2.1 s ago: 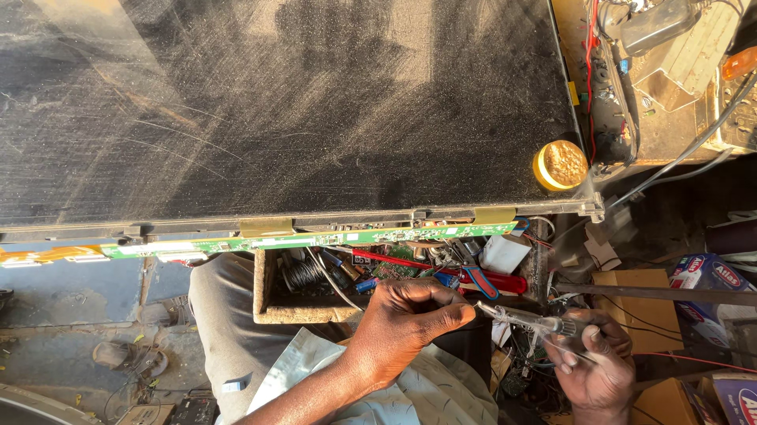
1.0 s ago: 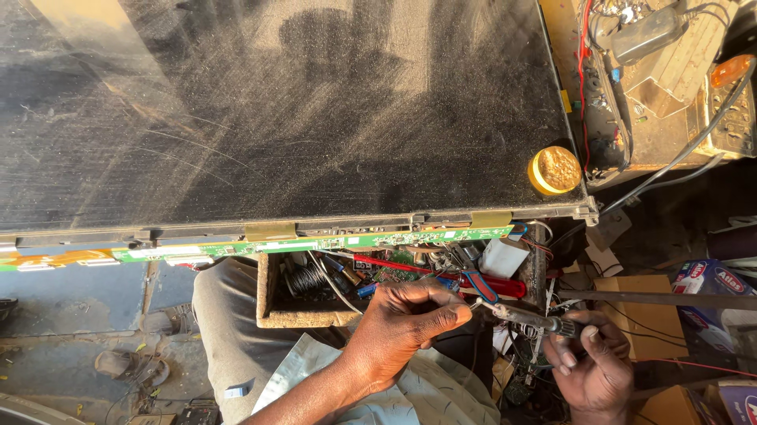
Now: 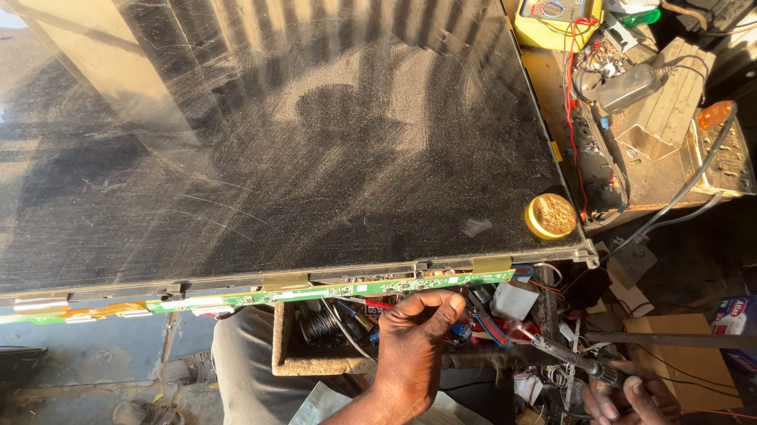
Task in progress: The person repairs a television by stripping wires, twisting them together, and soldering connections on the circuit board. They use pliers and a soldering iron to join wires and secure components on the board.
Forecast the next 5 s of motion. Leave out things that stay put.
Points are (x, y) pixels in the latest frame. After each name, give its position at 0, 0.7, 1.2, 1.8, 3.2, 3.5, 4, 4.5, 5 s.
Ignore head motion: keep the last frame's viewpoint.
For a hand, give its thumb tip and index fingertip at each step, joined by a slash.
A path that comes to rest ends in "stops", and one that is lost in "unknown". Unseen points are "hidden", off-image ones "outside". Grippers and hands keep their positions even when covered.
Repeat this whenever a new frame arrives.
soldering iron: (590, 367) (595, 369) (619, 370) (593, 364) (570, 368) (569, 369) (580, 370) stops
right hand: (639, 383)/(611, 370) (644, 385)/(622, 359) (669, 392)/(640, 382) (646, 397)/(630, 392) (593, 406)/(605, 386) (594, 406)/(604, 385) (605, 404)/(612, 381) (610, 402)/(614, 379) (613, 402)/(612, 379)

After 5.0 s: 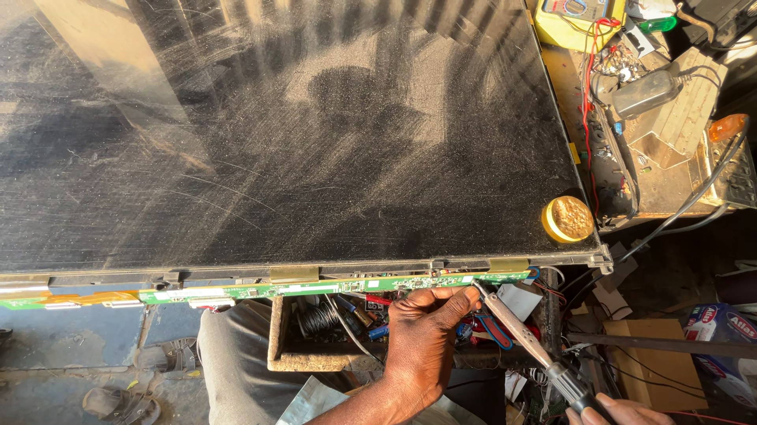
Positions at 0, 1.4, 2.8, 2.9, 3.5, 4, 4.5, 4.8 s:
soldering iron: (557, 372) (581, 374) (551, 372) (551, 372) (569, 371) stops
right hand: (592, 402)/(593, 380) (621, 406)/(602, 398) (596, 394)/(583, 380) (596, 395)/(583, 381) (610, 403)/(592, 389) (607, 399)/(594, 389) (607, 397)/(596, 383) (606, 399)/(596, 382)

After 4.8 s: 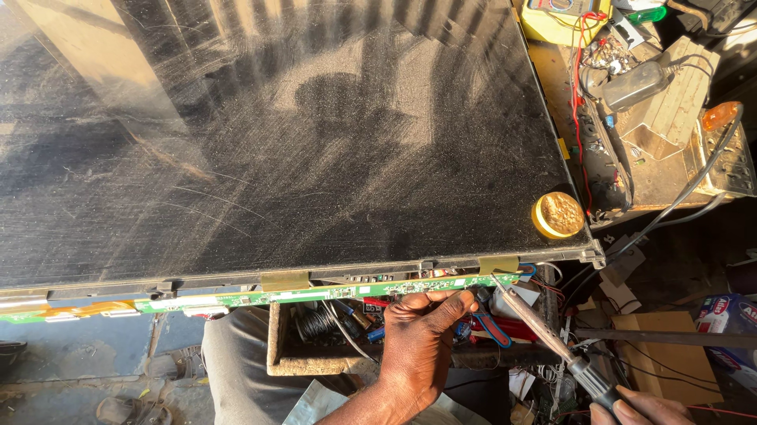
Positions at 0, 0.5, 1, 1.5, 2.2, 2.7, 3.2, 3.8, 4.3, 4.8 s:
soldering iron: (578, 367) (635, 355) (714, 266) (668, 190) (674, 190) stops
thin red wire: (468, 290) (463, 291) (443, 299) (449, 298) (453, 297) (460, 295) (466, 292) (485, 297) (541, 283) (552, 267)
left hand: (459, 301)/(456, 299) (457, 302)/(459, 301) (448, 314)/(447, 304) (427, 304)/(430, 290) (439, 298)/(435, 287) (438, 296)/(437, 291) (437, 295)/(437, 295) (436, 293)/(437, 294) (424, 292)/(423, 286) (423, 290)/(424, 281)
right hand: (618, 394)/(607, 376) (657, 380)/(643, 367) (718, 287)/(731, 282) (665, 214)/(680, 204) (446, 316)/(450, 297) (465, 309)/(462, 298) (481, 300)/(479, 293) (519, 303)/(525, 293) (566, 293)/(576, 282) (600, 270)/(606, 258)

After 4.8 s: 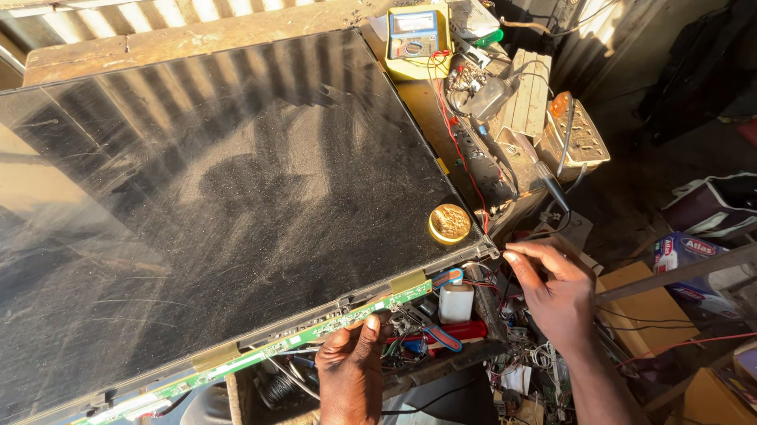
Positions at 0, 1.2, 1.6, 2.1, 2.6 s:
thin red wire: (473, 267) (478, 262) (477, 262) (454, 271) (443, 274)
right hand: (512, 257)/(514, 245) (517, 252)/(521, 242) (516, 251)/(519, 242) (508, 240)/(511, 228) (502, 234)/(502, 225)

